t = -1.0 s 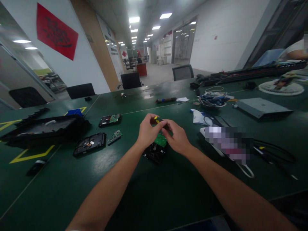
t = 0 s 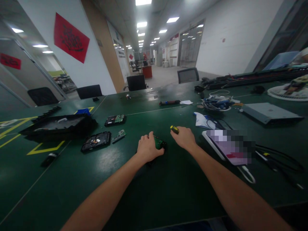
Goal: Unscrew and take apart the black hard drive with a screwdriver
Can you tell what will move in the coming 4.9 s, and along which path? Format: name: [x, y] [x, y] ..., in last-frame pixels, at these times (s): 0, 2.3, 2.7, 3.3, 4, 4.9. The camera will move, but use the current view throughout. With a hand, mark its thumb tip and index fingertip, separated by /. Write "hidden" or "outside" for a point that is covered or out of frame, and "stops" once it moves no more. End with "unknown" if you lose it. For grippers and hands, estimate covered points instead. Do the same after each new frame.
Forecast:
yellow and black screwdriver: [175, 130] [169, 138] [169, 137] [169, 137] [169, 137] [171, 135]
black hard drive: [155, 151] [48, 188] [50, 186] [53, 183] stops
bright green circuit board: [158, 143] hidden hidden hidden hidden [64, 163]
black hard drive: [96, 141] [96, 141] [96, 141] [96, 141] [96, 141] [104, 139]
left hand: [163, 150]/[152, 132] [60, 169]/[58, 174] unknown
right hand: [172, 131]/[174, 135] [165, 138]/[170, 140] [165, 138]/[171, 140] [165, 138]/[170, 140] [165, 138]/[170, 140] [164, 133]/[169, 139]

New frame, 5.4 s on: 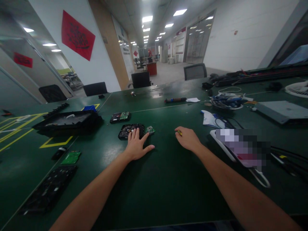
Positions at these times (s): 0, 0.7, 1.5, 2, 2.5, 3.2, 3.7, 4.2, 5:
yellow and black screwdriver: [180, 133] [177, 135] [182, 135] [184, 133] [187, 124] [184, 135] [178, 138] [180, 134] [180, 133]
black hard drive: [131, 132] [154, 133] stops
green circuit board with chips: [150, 131] [172, 134] [174, 138] [176, 139] [177, 125] [179, 146] [177, 144] [173, 140] [166, 134]
left hand: [153, 146]/[147, 133] [184, 157]/[174, 137] [176, 157]/[173, 146] [177, 159]/[176, 146] [154, 136]/[153, 143] [166, 148]/[165, 149] [165, 148]/[164, 150] [164, 148]/[164, 151] [156, 140]/[158, 135]
right hand: [176, 132]/[175, 131] [174, 135]/[176, 135] [177, 136]/[180, 135] [179, 136]/[179, 134] [178, 124]/[179, 125] [174, 141]/[177, 132] [173, 144]/[175, 137] [175, 137]/[176, 133] [171, 131]/[171, 126]

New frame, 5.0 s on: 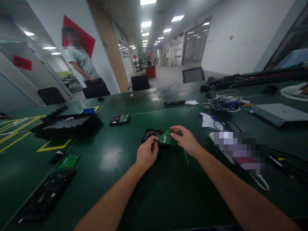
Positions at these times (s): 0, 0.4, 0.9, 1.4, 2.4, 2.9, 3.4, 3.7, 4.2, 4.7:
green circuit board with chips: [166, 137] [166, 136] [165, 136] [165, 136] [164, 136] [162, 136] [162, 140] [163, 140] [163, 141] [157, 144]
left hand: [156, 143]/[157, 138] [156, 143]/[158, 139] [154, 142]/[158, 141] [159, 147]/[160, 142] [168, 151]/[166, 140] [163, 148]/[163, 140] [164, 153]/[164, 145] [163, 151]/[163, 145] [163, 150]/[160, 144] [166, 156]/[162, 147]
right hand: [171, 133]/[170, 129] [168, 137]/[169, 128] [166, 138]/[168, 125] [167, 139]/[168, 127] [175, 136]/[171, 133] [169, 139]/[169, 137] [173, 139]/[172, 140] [174, 139]/[174, 140] [175, 133]/[174, 135] [157, 139]/[157, 140]

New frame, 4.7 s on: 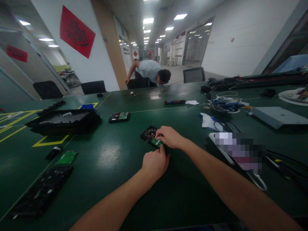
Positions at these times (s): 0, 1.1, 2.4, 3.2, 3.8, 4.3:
yellow and black screwdriver: hidden hidden [153, 129] [137, 127] stops
left hand: [167, 155]/[162, 146] [165, 153]/[161, 149] [156, 141]/[148, 135] [145, 130]/[129, 120] stops
right hand: [157, 138]/[157, 139] [153, 139]/[153, 140] [148, 134]/[148, 123] [157, 151]/[158, 142] [156, 149]/[154, 140] [156, 150]/[154, 140]

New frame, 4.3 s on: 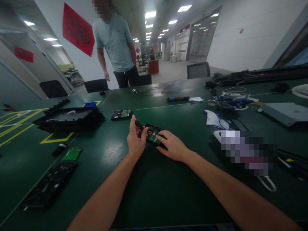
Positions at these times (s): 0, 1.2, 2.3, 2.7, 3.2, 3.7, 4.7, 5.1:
yellow and black screwdriver: [140, 125] [146, 125] [142, 123] [141, 125] [140, 126] [140, 125] [142, 123] [139, 125]
left hand: [146, 129]/[133, 116] [148, 129]/[146, 116] [143, 127]/[141, 116] [146, 127]/[140, 118] [147, 128]/[138, 118] [145, 127]/[138, 117] [144, 127]/[140, 117] [146, 127]/[137, 118]

